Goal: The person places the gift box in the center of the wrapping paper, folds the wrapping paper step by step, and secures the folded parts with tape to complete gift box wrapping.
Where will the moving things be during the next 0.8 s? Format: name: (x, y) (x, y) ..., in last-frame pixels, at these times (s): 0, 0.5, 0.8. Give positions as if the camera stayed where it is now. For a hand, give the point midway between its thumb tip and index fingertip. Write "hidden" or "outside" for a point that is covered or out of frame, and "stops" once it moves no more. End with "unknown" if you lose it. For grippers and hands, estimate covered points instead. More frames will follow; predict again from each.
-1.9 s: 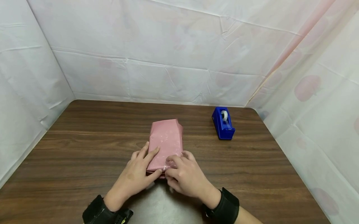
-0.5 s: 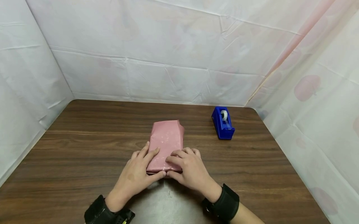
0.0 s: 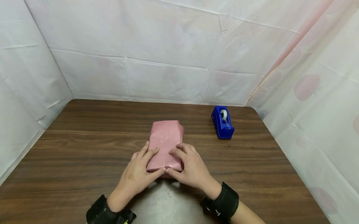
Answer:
right hand: (167, 163) (168, 162) (177, 153)

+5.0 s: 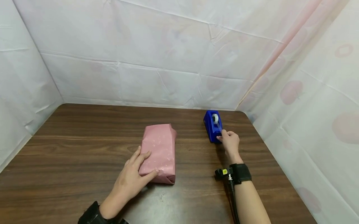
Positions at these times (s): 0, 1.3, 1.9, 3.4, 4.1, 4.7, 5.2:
piece of clear tape: (220, 128) (219, 128) (219, 127) (219, 134) (218, 137) (213, 135) (210, 134)
right hand: (224, 135) (221, 135) (220, 135) (221, 137) (219, 141) (212, 136) (209, 136)

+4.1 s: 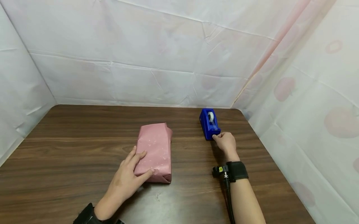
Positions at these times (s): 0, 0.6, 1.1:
piece of clear tape: (214, 135) (209, 133) (206, 132)
right hand: (215, 140) (208, 135) (205, 135)

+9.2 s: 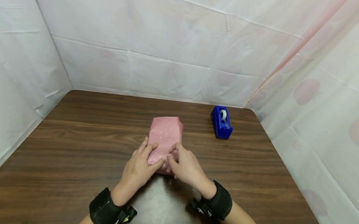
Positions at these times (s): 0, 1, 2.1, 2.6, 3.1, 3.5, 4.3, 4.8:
right hand: (167, 156) (166, 158) (165, 159) (166, 154) (169, 155) (170, 161) (164, 166) (169, 156)

